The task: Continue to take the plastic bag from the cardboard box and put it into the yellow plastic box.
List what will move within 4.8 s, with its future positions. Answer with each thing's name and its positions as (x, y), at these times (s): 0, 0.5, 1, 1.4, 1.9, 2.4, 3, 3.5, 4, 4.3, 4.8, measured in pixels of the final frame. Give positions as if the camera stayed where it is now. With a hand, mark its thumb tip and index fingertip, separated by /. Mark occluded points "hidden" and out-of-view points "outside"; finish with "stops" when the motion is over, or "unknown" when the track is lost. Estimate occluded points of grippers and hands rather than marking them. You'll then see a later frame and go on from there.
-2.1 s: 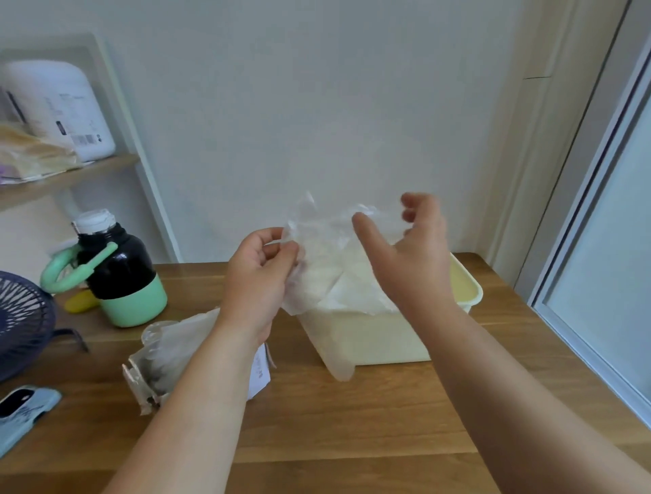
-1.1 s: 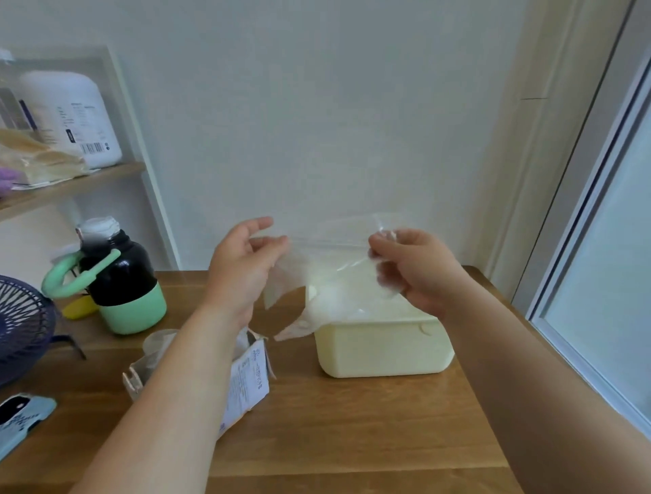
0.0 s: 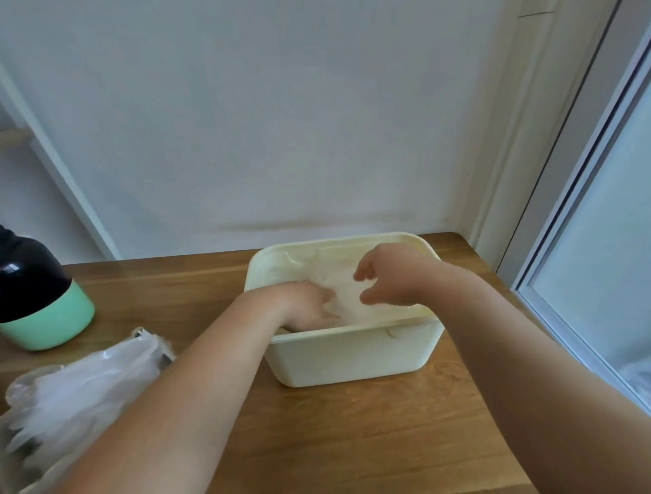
clear plastic glove: hidden hidden hidden hidden hidden (78, 410) (74, 407) (96, 387) (119, 329) (158, 339) (282, 275)
left hand: (339, 318)/(336, 290) (329, 334)/(328, 298) (329, 291)/(320, 258) (133, 323)/(156, 301) (115, 377)/(134, 383) (126, 372)/(117, 357) (126, 374)/(121, 360) (132, 368)/(114, 361) (141, 362)/(122, 322) (194, 297)/(190, 286) (270, 264)/(272, 269)
right hand: (366, 287)/(352, 264) (370, 332)/(361, 274) (350, 280)/(356, 249) (188, 318)/(189, 307) (149, 361)/(137, 340) (115, 378)/(123, 401) (117, 358)/(123, 354) (153, 318)/(148, 344) (222, 261)/(197, 290) (229, 252)/(200, 282) (347, 231)/(355, 233)

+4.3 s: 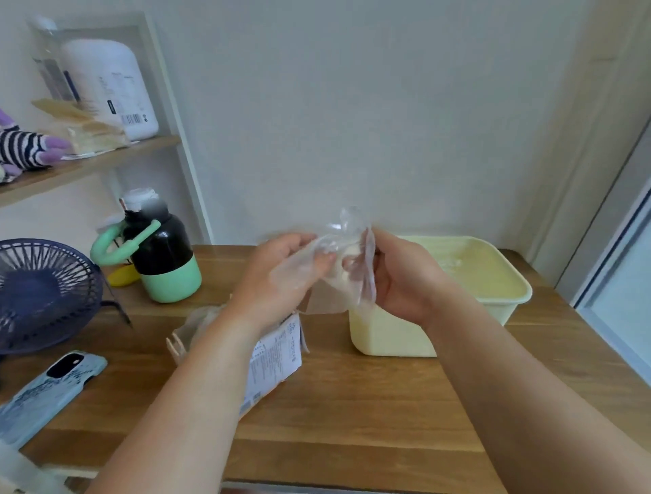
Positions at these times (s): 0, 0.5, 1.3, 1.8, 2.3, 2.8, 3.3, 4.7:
clear plastic glove: (334, 265) (417, 237) (450, 267) (434, 274) (389, 272) stops
clear plastic glove: hidden hidden hidden hidden hidden hidden (252, 313) (282, 250)
left hand: (338, 250)/(329, 245) (379, 240)/(378, 245) (424, 293)/(432, 268) (420, 308)/(417, 276) (358, 259)/(356, 258) (250, 317)/(259, 309) (273, 323)/(234, 344) (284, 297)/(272, 295)
right hand: (356, 225)/(333, 245) (446, 219)/(453, 220) (460, 259)/(475, 244) (450, 314)/(442, 290) (375, 249)/(372, 235) (278, 309)/(261, 291) (271, 291)/(265, 307) (341, 224)/(323, 236)

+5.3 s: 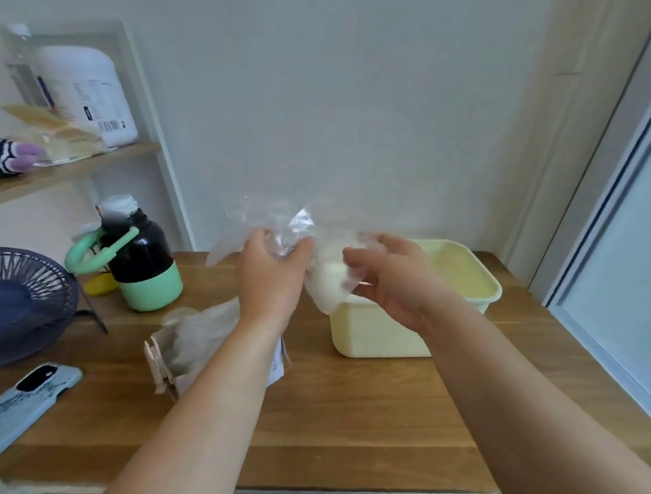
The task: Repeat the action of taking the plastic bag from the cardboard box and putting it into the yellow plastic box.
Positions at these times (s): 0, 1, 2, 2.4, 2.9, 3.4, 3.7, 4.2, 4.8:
clear plastic glove: (310, 250) (410, 270) (360, 276) stops
clear plastic glove: hidden hidden hidden hidden (216, 319) (211, 319) (212, 327) (203, 324) (212, 298)
left hand: (309, 229)/(291, 235) (413, 297)/(403, 277) (321, 265)/(320, 260) (240, 308)/(241, 298) (236, 313)/(243, 314) (245, 326)/(230, 311) (234, 308)/(230, 310) (218, 306)/(227, 297) (219, 320)/(214, 300)
right hand: (338, 254)/(343, 240) (417, 275)/(427, 258) (370, 246)/(364, 241) (256, 294)/(248, 287) (238, 317)/(230, 324) (247, 298)/(241, 315) (241, 321)/(250, 331) (246, 305)/(248, 321) (262, 276)/(252, 287)

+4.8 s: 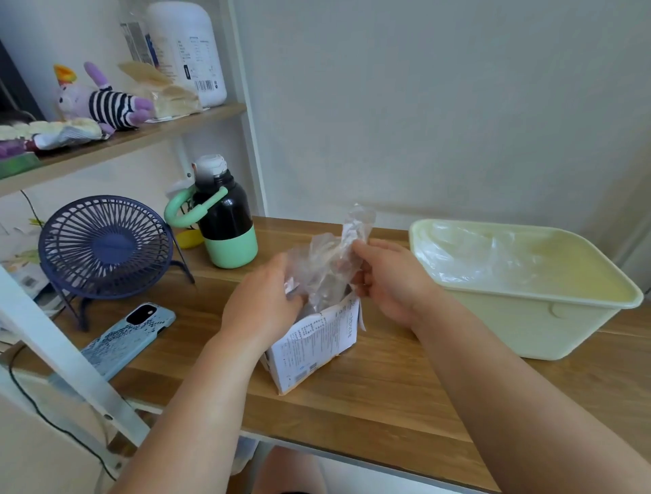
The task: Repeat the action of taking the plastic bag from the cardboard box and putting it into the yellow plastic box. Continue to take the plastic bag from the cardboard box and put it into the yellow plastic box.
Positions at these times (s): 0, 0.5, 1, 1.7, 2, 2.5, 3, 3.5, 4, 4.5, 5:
clear plastic glove: (328, 263) (397, 218) (521, 223) (558, 253) (539, 254) (470, 258) stops
left hand: (302, 286)/(298, 265) (406, 245)/(373, 198) (440, 204)/(434, 230) (514, 261)/(526, 254) (490, 295)/(491, 266) (472, 266)/(462, 262) (415, 251)/(416, 259) (305, 291)/(305, 269) (308, 271)/(312, 263) (305, 282)/(315, 272) (305, 281)/(318, 272)
right hand: (349, 247)/(340, 257) (415, 195)/(404, 212) (505, 212)/(506, 202) (545, 248)/(553, 257) (526, 241)/(524, 214) (512, 287)/(521, 267) (490, 228)/(485, 224) (329, 287)/(321, 263) (334, 288)/(323, 276) (327, 275)/(324, 261) (316, 276)/(318, 288)

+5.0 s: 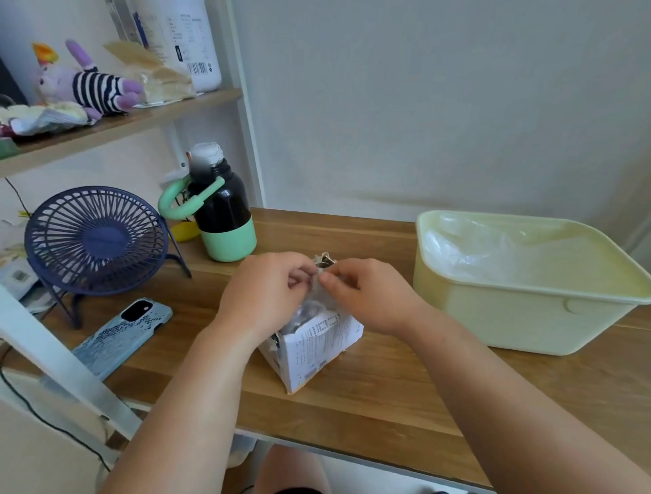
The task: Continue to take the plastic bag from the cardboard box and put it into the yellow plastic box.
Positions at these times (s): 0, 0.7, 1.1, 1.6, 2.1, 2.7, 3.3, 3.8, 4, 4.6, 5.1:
clear plastic glove: (317, 288) (321, 260) (329, 264) (351, 268) (420, 248) (514, 256) (532, 248) (514, 257) (510, 258) (498, 247) (498, 247)
left hand: (307, 276)/(321, 267) (326, 278)/(307, 254) (318, 258)/(324, 256) (291, 281)/(317, 283) (396, 207)/(397, 192) (486, 214)/(506, 198) (539, 247)/(533, 235) (482, 287)/(489, 268) (501, 286)/(486, 262) (460, 224)/(464, 234) (318, 294)/(325, 281)
right hand: (320, 272)/(321, 283) (323, 248)/(325, 269) (333, 241)/(329, 262) (389, 212)/(384, 236) (472, 155)/(457, 192) (534, 209)/(532, 189) (590, 241)/(604, 206) (532, 302)/(530, 283) (529, 296)/(526, 278) (513, 221)/(501, 209) (351, 269)/(328, 255)

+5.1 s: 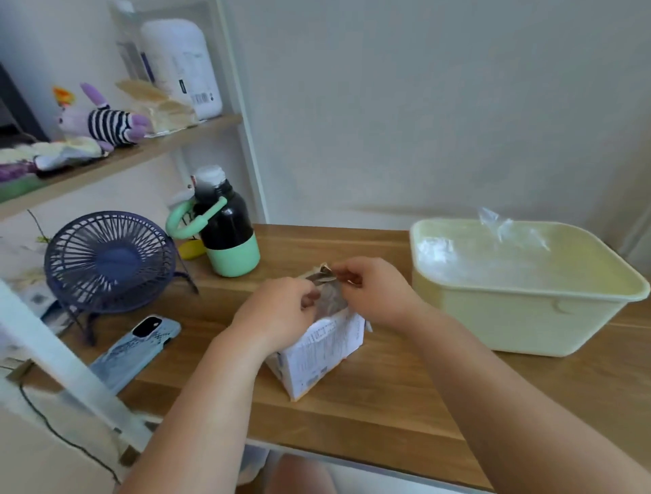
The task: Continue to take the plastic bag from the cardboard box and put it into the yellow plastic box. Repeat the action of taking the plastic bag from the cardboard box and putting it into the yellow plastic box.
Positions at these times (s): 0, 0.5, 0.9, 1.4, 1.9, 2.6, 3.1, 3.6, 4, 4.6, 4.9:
clear plastic glove: hidden hidden hidden (305, 307) (307, 293) (317, 277) (343, 265) (394, 266) (422, 272) (471, 241) (500, 250)
left hand: (316, 304)/(323, 291) (319, 298)/(311, 282) (306, 286)/(317, 278) (308, 293)/(317, 263) (314, 275)/(292, 243) (320, 277)/(329, 273) (285, 287)/(294, 291) (430, 247)/(417, 233) (448, 239)/(458, 230) (415, 214)/(423, 203) (479, 196)/(486, 180)
right hand: (346, 279)/(325, 267) (335, 289)/(320, 275) (333, 282)/(323, 263) (310, 294)/(306, 273) (312, 275)/(320, 295) (328, 260)/(331, 274) (382, 228)/(375, 234) (410, 191)/(418, 219) (477, 192)/(451, 217) (541, 204)/(581, 207) (559, 239)/(590, 235)

